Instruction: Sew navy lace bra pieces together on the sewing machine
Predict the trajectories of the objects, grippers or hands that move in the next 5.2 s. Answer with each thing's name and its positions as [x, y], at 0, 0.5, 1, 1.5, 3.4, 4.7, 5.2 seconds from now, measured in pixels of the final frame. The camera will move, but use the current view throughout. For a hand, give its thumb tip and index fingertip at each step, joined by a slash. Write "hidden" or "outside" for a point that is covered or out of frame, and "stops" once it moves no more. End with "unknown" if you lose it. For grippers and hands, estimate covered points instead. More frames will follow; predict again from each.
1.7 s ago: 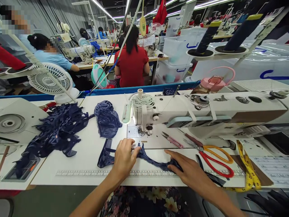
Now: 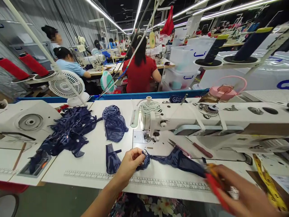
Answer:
navy lace bra band: [151, 159] [148, 164] [149, 164] [149, 163] hidden hidden hidden

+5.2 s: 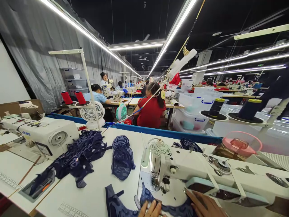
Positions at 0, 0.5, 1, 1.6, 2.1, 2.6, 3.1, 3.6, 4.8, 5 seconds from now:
navy lace bra band: hidden [148, 207] [153, 205] [153, 204] [154, 201] [155, 206] [146, 204] [136, 202] [143, 214] [143, 214]
pink thread snips: [196, 202] [196, 202] [196, 202] [196, 202] [196, 202] [196, 202] [196, 202] [196, 202] outside outside

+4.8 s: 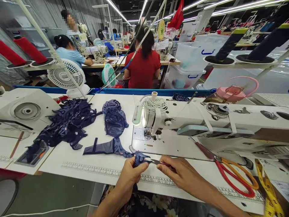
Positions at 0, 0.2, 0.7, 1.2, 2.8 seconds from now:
right hand: [158, 164]/[167, 172] [157, 166]/[166, 173] [149, 162]/[156, 168] [156, 168]/[168, 176] [156, 166]/[164, 173]

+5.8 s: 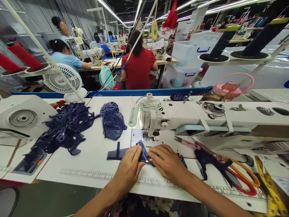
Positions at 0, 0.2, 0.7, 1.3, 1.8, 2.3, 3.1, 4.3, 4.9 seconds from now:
navy lace bra band: [151, 160] [153, 162] [152, 162] [154, 159] [153, 158] [157, 160] [166, 164] [179, 161] [179, 160]
navy lace bra cup: [113, 126] [113, 126] [113, 126] [113, 126] [113, 126] [114, 121] [128, 156] [130, 160] [131, 161]
left hand: [141, 163]/[142, 149] [145, 158]/[146, 149] [139, 159]/[143, 149] [146, 156]/[147, 142] [143, 151]/[144, 141] [106, 126]/[111, 124] [80, 149]/[90, 145] [139, 144]/[138, 145] [138, 141]/[137, 142]
right hand: [153, 159]/[148, 155] [153, 156]/[148, 153] [141, 140]/[141, 137] [159, 145]/[158, 148] [159, 147]/[155, 144] unknown

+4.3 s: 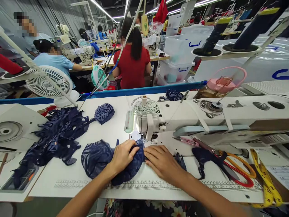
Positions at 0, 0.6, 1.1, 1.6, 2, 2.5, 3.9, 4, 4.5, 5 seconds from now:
navy lace bra band: [179, 161] [179, 161] [151, 162] [152, 163] [151, 163] [151, 158] [153, 156] [152, 156] [170, 156] [169, 154]
navy lace bra cup: [130, 165] [131, 163] [131, 162] [130, 151] [131, 148] [133, 145] [134, 142] stops
left hand: [138, 146]/[136, 148] [136, 143]/[136, 145] [136, 143]/[135, 143] [143, 156]/[143, 146] [142, 153]/[144, 145] [143, 149]/[145, 143] [141, 147]/[144, 141] [143, 154]/[144, 146] [138, 152]/[141, 151] [140, 152]/[144, 151]
right hand: [148, 160]/[143, 154] [146, 163]/[143, 157] [154, 148]/[141, 142] [149, 144]/[141, 138] [157, 147]/[145, 141] [158, 144]/[158, 153] [156, 142]/[152, 144] [156, 147]/[152, 147] [149, 165]/[143, 159] [151, 163]/[145, 160]

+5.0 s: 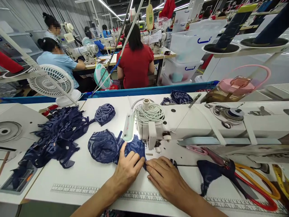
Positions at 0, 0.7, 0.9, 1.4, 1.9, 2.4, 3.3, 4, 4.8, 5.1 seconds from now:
navy lace bra band: [173, 163] [171, 160] [170, 158] [149, 153] [153, 175] [148, 183] [148, 178] [148, 179] [147, 177] [143, 174]
left hand: [140, 159]/[145, 158] [138, 154]/[145, 153] [138, 154]/[146, 152] [134, 152]/[139, 150] [135, 154]/[141, 154] [138, 154]/[143, 154] [133, 158]/[136, 161] [137, 156]/[142, 153] [139, 154]/[146, 151] [136, 151]/[144, 147]
right hand: [151, 173]/[145, 168] [152, 167]/[145, 163] [152, 166]/[146, 162] [162, 168]/[155, 157] unknown

